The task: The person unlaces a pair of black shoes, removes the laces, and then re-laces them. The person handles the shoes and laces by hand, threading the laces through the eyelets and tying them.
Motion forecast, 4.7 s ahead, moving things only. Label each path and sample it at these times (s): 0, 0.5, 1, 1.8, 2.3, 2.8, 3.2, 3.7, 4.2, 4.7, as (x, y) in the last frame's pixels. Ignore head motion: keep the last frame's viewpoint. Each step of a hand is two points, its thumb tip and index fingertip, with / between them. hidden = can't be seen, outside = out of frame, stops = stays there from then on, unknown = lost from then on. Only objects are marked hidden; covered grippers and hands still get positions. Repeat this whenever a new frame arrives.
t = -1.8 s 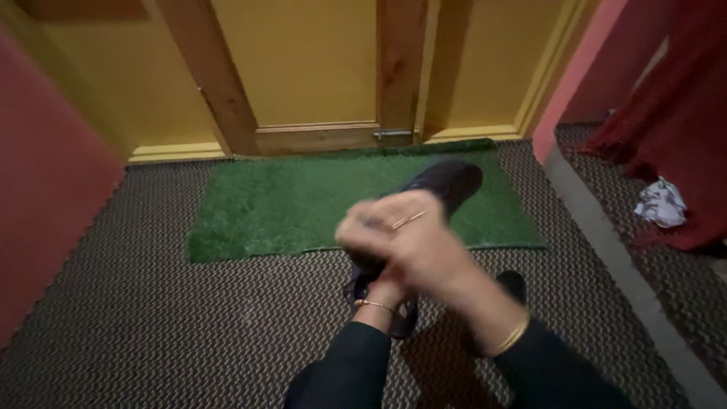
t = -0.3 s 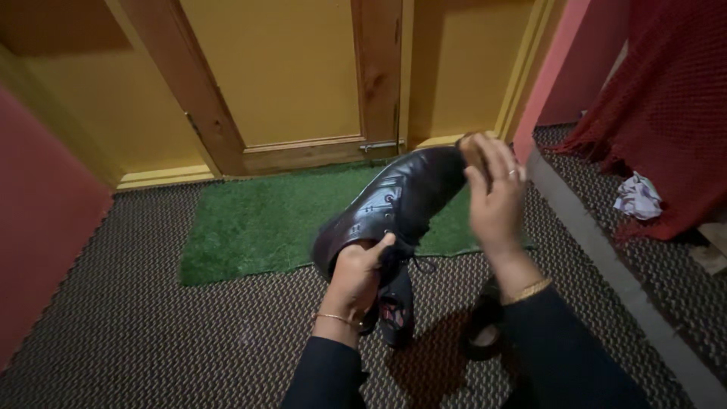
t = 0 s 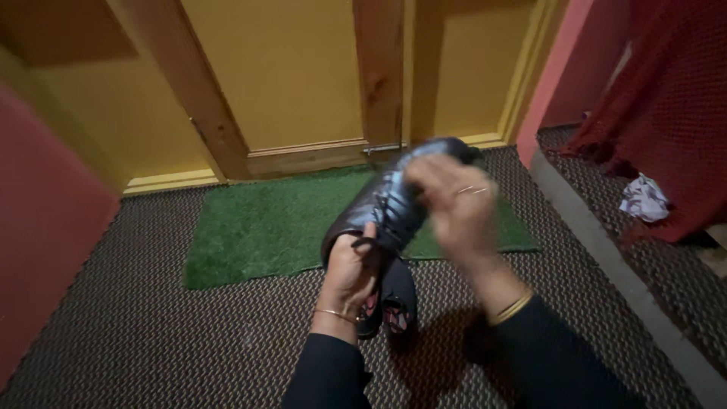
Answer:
black leather lace-up shoe: (389, 204) (394, 201) (382, 185) (376, 179) (327, 179) (303, 181) (327, 174) (393, 190) (406, 197) (389, 216)
wooden shoe brush: (423, 180) (470, 154) (420, 191) (373, 216) (344, 266) (363, 246) (343, 242) (409, 172) (468, 153) (428, 170)
left hand: (367, 225)/(382, 225) (364, 227)/(372, 229) (352, 232)/(352, 215) (336, 213)/(361, 208) (304, 218)/(320, 197) (291, 223)/(303, 196) (314, 225)/(330, 208) (356, 226)/(364, 212) (388, 229)/(393, 220) (411, 245)/(399, 253)
right hand: (424, 193)/(409, 176) (446, 170)/(444, 143) (416, 204)/(426, 166) (390, 235)/(378, 201) (372, 271)/(350, 242) (356, 264)/(364, 223) (350, 264)/(340, 232) (406, 192)/(404, 168) (453, 169)/(460, 142) (428, 179)/(420, 152)

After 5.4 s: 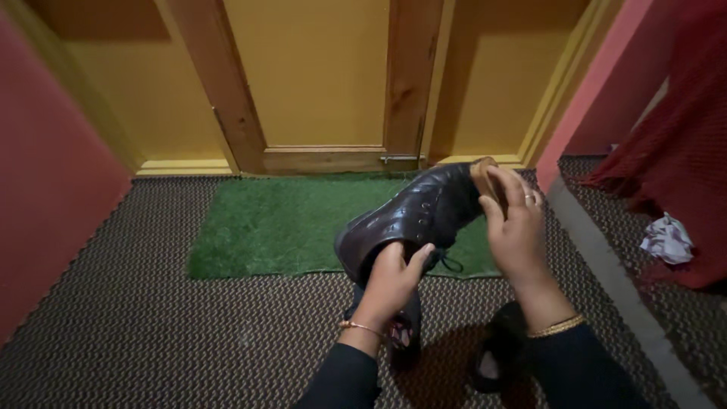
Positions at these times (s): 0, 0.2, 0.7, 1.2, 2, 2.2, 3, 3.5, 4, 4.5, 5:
black leather lace-up shoe: (415, 218) (418, 205) (393, 234) (388, 239) (383, 238) (400, 238) (411, 243) (385, 236) (360, 267) (374, 260) (363, 288)
wooden shoe brush: (488, 186) (406, 230) (422, 212) (423, 216) (403, 227) (416, 218) (435, 230) (416, 214) (402, 230) (425, 208) (389, 239)
left hand: (431, 252)/(419, 251) (424, 248)/(420, 243) (432, 261)/(424, 256) (431, 274)/(424, 271) (436, 275)/(433, 270) (438, 281)/(432, 282) (393, 240)/(396, 247) (387, 236)/(401, 238) (398, 240)/(403, 245) (399, 239)/(406, 243) (394, 248)/(401, 242)
right hand: (465, 204)/(470, 174) (432, 245)/(425, 216) (439, 229)/(427, 197) (423, 240)/(402, 207) (422, 244)/(404, 213) (426, 239)/(412, 210) (419, 259)/(438, 207) (412, 239)/(418, 201) (421, 238)/(419, 207) (418, 234)/(410, 202) (415, 244)/(407, 216)

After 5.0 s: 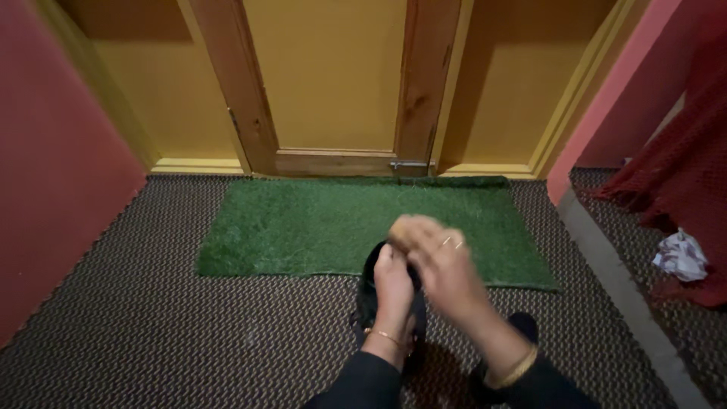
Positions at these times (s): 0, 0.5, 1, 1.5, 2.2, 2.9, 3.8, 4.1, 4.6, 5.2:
black leather lace-up shoe: (373, 284) (403, 249) (396, 253) (404, 254) (396, 211) (390, 205) (420, 238) (391, 217) (418, 209) (450, 225)
wooden shoe brush: (403, 236) (424, 222) (407, 231) (458, 228) (447, 222) (431, 229) (461, 229) (435, 244) (443, 216) (493, 193)
left hand: (406, 246)/(413, 242) (389, 235)/(401, 246) (374, 236)/(386, 239) (387, 232)/(396, 234) (438, 257)/(421, 232) (438, 257)/(426, 230) (448, 250)/(450, 237) (383, 237)/(416, 226) (385, 231)/(413, 222) (418, 232)/(446, 234)
right hand: (428, 243)/(422, 215) (422, 245)/(420, 212) (415, 248)/(413, 215) (454, 227)/(468, 202) (442, 228)/(452, 200) (440, 232)/(448, 200) (455, 248)/(472, 205) (426, 266)/(439, 215) (448, 238)/(460, 197) (481, 216)/(492, 182)

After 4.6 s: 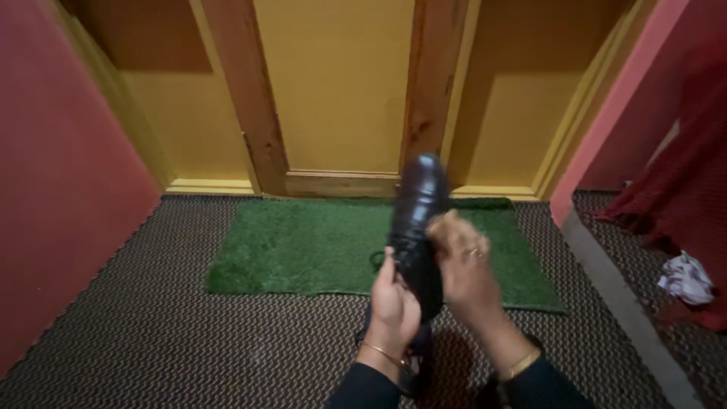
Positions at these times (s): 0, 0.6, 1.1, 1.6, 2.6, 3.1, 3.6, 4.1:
black leather lace-up shoe: (418, 229) (449, 244) (445, 245) (438, 250) (499, 257) (490, 350) (483, 350) (491, 356)
black leather lace-up shoe: (505, 381) (505, 381) (505, 381) (505, 381) (505, 381) (505, 381) (505, 381) (613, 323)
wooden shoe brush: (441, 236) (488, 214) (500, 217) (493, 218) (693, 294) outside outside outside
left hand: (387, 251)/(413, 242) (418, 251)/(446, 254) (431, 257)/(432, 281) (462, 283)/(464, 274) (506, 290)/(508, 271) (496, 357)/(498, 360) (493, 365)/(479, 364) (485, 401)/(484, 394)
right hand: (446, 257)/(457, 218) (477, 236)/(486, 203) (484, 234)/(493, 204) (491, 232)/(498, 204) (693, 294)/outside outside outside outside

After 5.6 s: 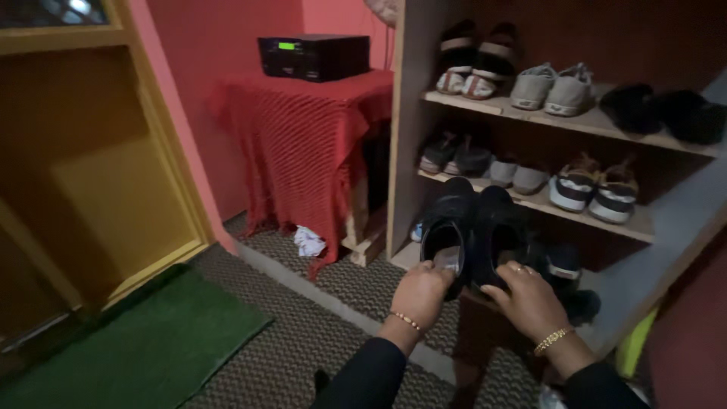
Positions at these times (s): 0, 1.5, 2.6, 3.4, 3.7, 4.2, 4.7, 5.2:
black leather lace-up shoe: (448, 233) outside outside outside hidden hidden hidden hidden
black leather lace-up shoe: (500, 239) outside outside hidden hidden hidden hidden hidden
left hand: (442, 284)/(446, 281) outside outside (330, 258)/(320, 203) (154, 344)/(134, 295) outside outside outside
right hand: (486, 290)/(500, 278) outside outside (345, 218)/(365, 158) (194, 302)/(209, 237) outside/(96, 370) outside outside

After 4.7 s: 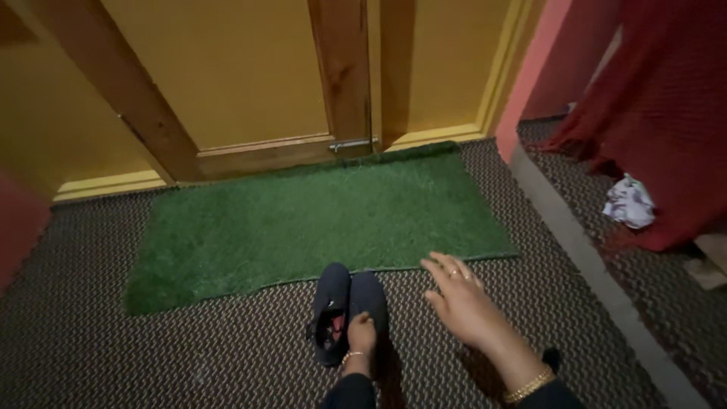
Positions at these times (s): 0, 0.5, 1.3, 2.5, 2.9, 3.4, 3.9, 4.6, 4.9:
navy canvas shoe: (369, 307) (369, 307) (369, 307) (369, 293) (364, 309) (372, 292) (413, 248) (446, 265) (411, 294)
black shoelace: hidden (367, 318) (419, 229) (538, 292) (478, 272) (466, 273) (475, 277) (487, 324) (452, 358)
left hand: (371, 313)/(368, 306) (383, 317)/(373, 314) (411, 236)/(410, 228) (382, 292)/(376, 291) (439, 282)/(440, 269) (365, 292)/(365, 302) (400, 256)/(400, 253) (441, 256)/(417, 203) (418, 274)/(410, 234)
right hand: (428, 293)/(428, 258) (428, 296)/(420, 274) (429, 243)/(420, 235) (712, 231)/(702, 214) (514, 226)/(503, 225) (482, 251)/(480, 253) (489, 242)/(484, 243) (481, 250)/(475, 244) (462, 279)/(458, 266)

